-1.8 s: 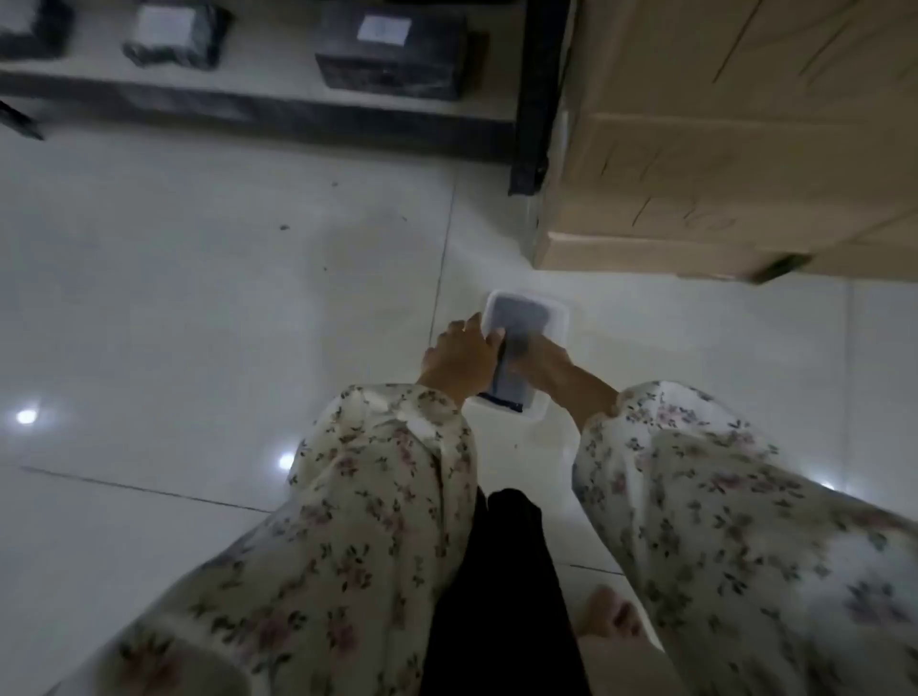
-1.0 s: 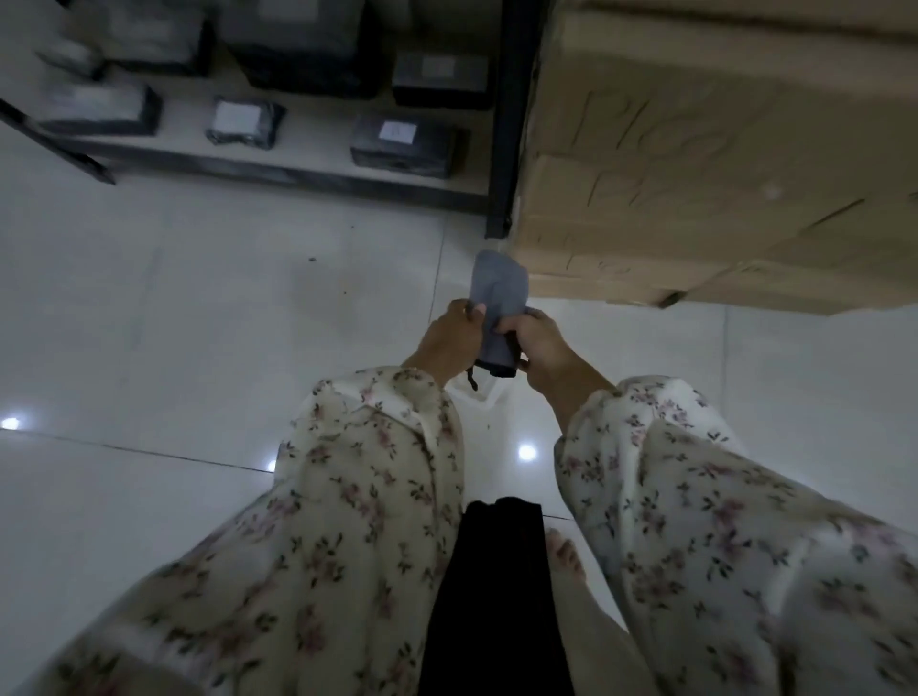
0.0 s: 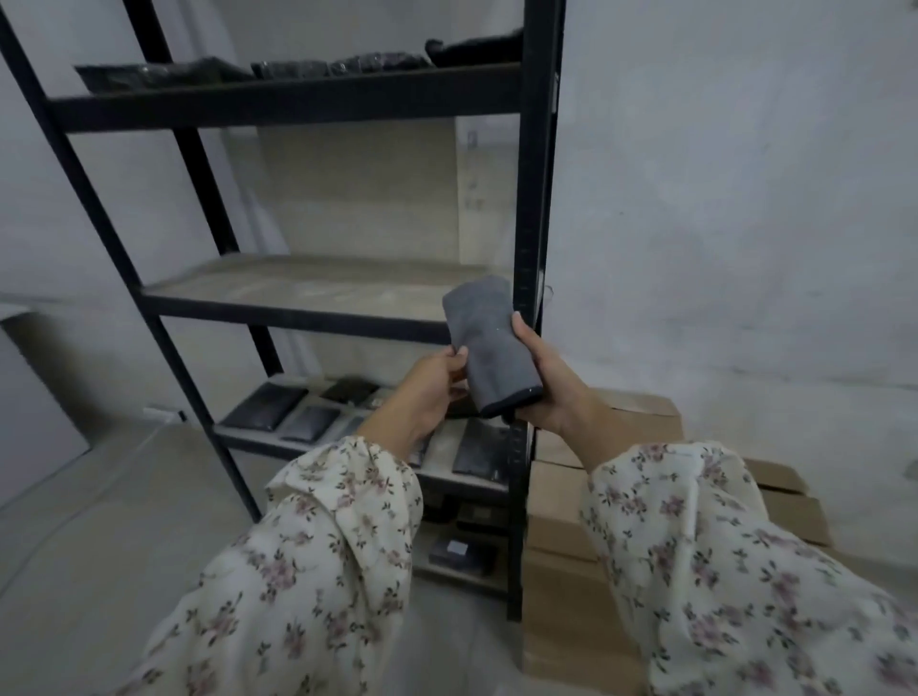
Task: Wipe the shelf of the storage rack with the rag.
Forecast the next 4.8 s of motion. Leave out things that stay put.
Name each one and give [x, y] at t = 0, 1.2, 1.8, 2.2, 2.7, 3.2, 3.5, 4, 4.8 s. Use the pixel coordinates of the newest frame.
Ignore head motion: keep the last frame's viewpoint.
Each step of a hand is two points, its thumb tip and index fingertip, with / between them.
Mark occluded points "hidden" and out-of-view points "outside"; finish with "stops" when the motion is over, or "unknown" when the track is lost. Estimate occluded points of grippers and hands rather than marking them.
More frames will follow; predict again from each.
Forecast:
folded gray rag: [492, 346] [498, 287] [480, 285] [480, 282] [463, 281] [478, 280] [478, 275] [481, 265] [479, 259]
left hand: [467, 354]/[485, 353] [435, 300]/[443, 288] [436, 300]/[443, 287] [434, 298]/[443, 288] [430, 290]/[440, 281] [438, 287]/[448, 276] [438, 286]/[449, 276] [439, 286]/[448, 275] [431, 287]/[441, 277]
right hand: [510, 318]/[474, 349] [494, 304]/[499, 284] [477, 290]/[483, 278] [474, 292]/[480, 282] [460, 281]/[465, 274] [480, 265]/[486, 268] [478, 271]/[483, 275] [484, 259]/[476, 257] [475, 258]/[477, 255]

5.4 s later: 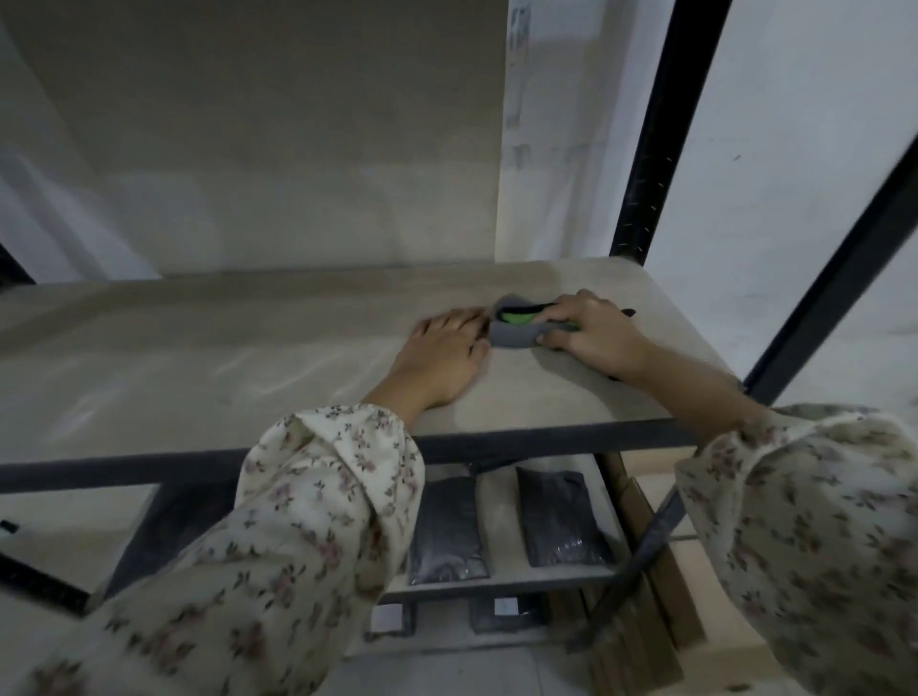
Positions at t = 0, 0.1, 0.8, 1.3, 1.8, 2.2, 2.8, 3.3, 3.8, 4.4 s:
folded gray rag: [531, 326] [529, 346] [532, 317] [550, 358] [523, 413] [526, 348] [504, 382] [509, 270] [485, 258] [450, 260]
left hand: [484, 334]/[488, 307] [480, 338]/[486, 313] [471, 351]/[477, 319] [473, 352]/[476, 319] [473, 351]/[477, 319] [470, 351]/[475, 323] [457, 344]/[465, 317] [434, 332]/[438, 302] [426, 325]/[430, 298] [392, 339]/[401, 316]
right hand: [540, 332]/[526, 325] [538, 356]/[524, 348] [541, 325]/[533, 322] [549, 355]/[535, 348] [548, 433]/[519, 414] [545, 357]/[532, 342] [524, 404]/[508, 381] [514, 271]/[525, 273] [488, 266]/[488, 268] [457, 270]/[447, 275]

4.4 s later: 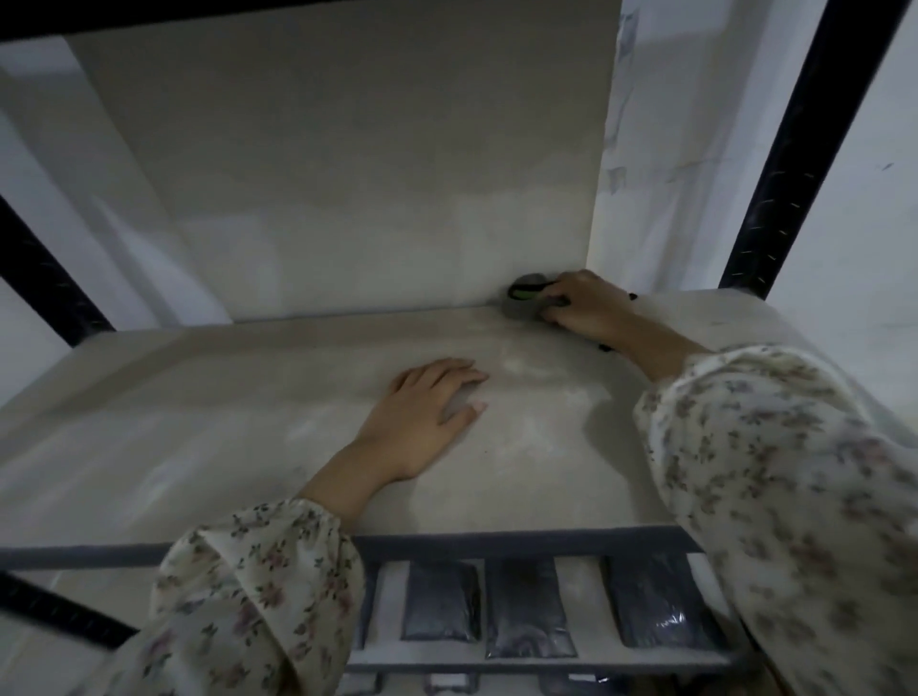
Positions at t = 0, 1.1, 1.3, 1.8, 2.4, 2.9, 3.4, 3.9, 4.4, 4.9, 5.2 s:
folded gray rag: [536, 300] [551, 375] [539, 339] [529, 489] [521, 572] [502, 486] [548, 333] [515, 296] [472, 309] [430, 342] [448, 313]
left hand: [482, 399]/[488, 369] [471, 435]/[474, 389] [468, 432]/[475, 392] [470, 434]/[473, 390] [468, 434]/[473, 391] [453, 426]/[474, 388] [448, 421]/[461, 379] [431, 409]/[442, 371] [433, 408]/[442, 373] [377, 423]/[393, 383] [377, 418]/[387, 385]
right hand: [545, 311]/[533, 316] [556, 382]/[535, 377] [550, 341]/[544, 342] [546, 495]/[512, 474] [542, 599]/[512, 551] [511, 520]/[496, 478] [561, 338]/[572, 338] [518, 309]/[524, 306] [478, 321]/[476, 319] [441, 350]/[432, 340] [448, 315]/[453, 314]

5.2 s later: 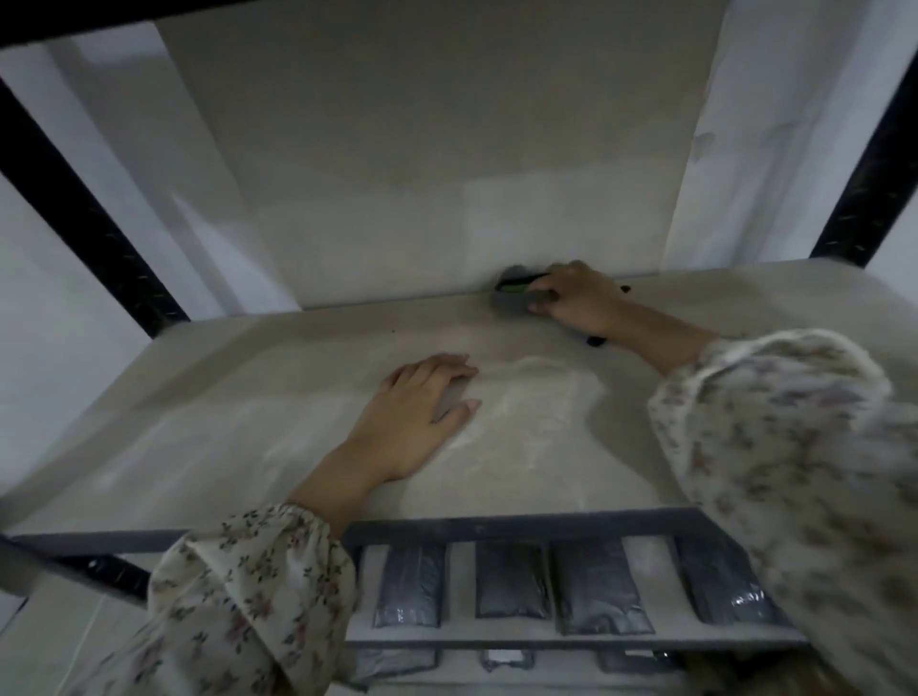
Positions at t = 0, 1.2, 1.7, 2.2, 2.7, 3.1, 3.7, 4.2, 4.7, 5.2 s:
folded gray rag: [525, 294] [475, 295] [512, 336] [532, 458] [553, 357] [530, 463] [569, 482] [608, 412] [595, 423] [593, 484]
left hand: [478, 401]/[476, 368] [451, 265]/[478, 273] [509, 348]/[502, 317] [521, 465]/[533, 449] [538, 365]/[542, 343] [515, 478]/[531, 447] [558, 503]/[570, 463] [597, 423]/[591, 397] [586, 438]/[581, 405] [592, 441]/[593, 426]
right hand: [527, 296]/[529, 296] [490, 270]/[498, 296] [609, 449]/[601, 359] [613, 466]/[597, 370] [630, 449]/[614, 364] [652, 477]/[605, 380] [707, 536]/[664, 401] [702, 539]/[659, 403] [707, 534]/[659, 398] [636, 511]/[619, 483]

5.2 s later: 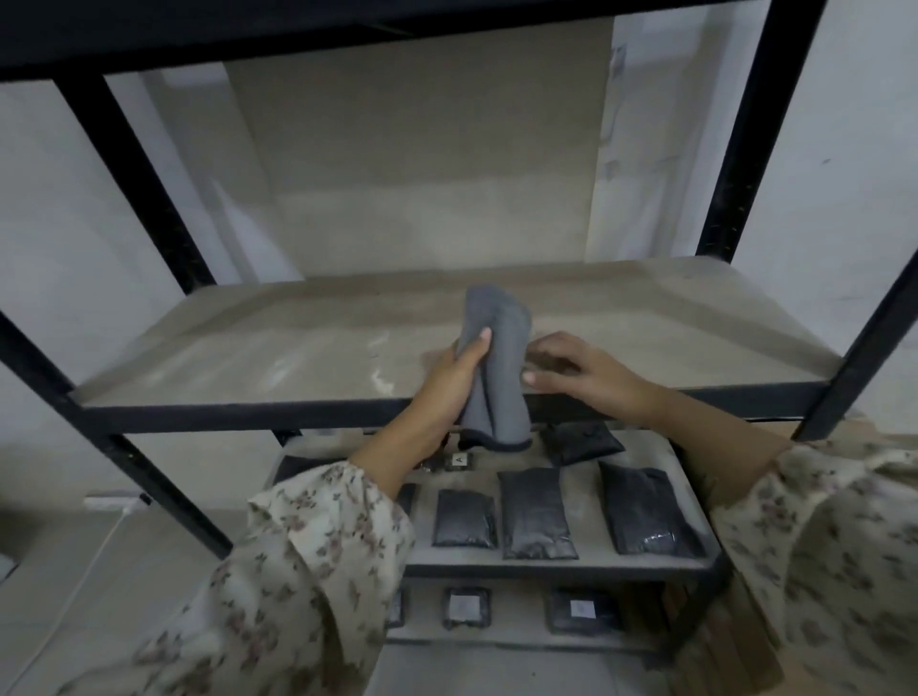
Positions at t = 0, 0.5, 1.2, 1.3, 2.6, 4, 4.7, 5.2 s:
folded gray rag: [495, 367] [542, 311] [504, 302] [433, 305] [385, 284] [387, 319] [367, 307] [320, 291]
left hand: [490, 331]/[500, 335] [440, 341]/[445, 319] [371, 334]/[378, 314] [371, 330]/[376, 311] [361, 326]/[357, 304] [328, 339]/[337, 312] [323, 341]/[336, 319] [292, 246]/[285, 221]
right hand: [518, 379]/[512, 368] [530, 304]/[548, 279] [499, 309]/[512, 295] [422, 302]/[441, 303] [382, 292]/[377, 284] [380, 318]/[364, 313] [377, 319]/[365, 317] [318, 268]/[297, 278]

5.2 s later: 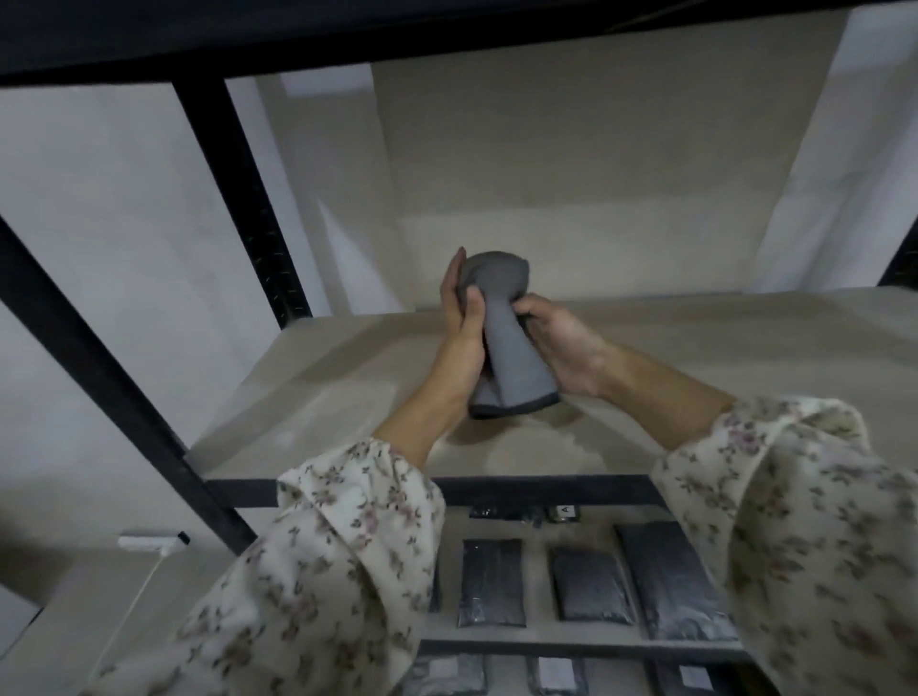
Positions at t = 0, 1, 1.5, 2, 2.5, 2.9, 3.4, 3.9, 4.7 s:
folded gray rag: [503, 336] [536, 392] [549, 384] [567, 358] [600, 387] [653, 441] [668, 435] [671, 404] [683, 436]
left hand: [477, 282]/[457, 250] [509, 400]/[527, 383] [520, 401]/[531, 368] [549, 365]/[549, 356] [578, 398]/[600, 369] [629, 454]/[648, 422] [630, 449]/[654, 415] [645, 416]/[654, 391] [654, 400]/[599, 384]
right hand: [500, 308]/[477, 320] [620, 464]/[601, 396] [644, 510]/[622, 387] [651, 505]/[634, 380] [687, 508]/[647, 397] [720, 502]/[688, 408] [720, 500]/[689, 402] [722, 504]/[691, 399] [676, 400]/[660, 428]

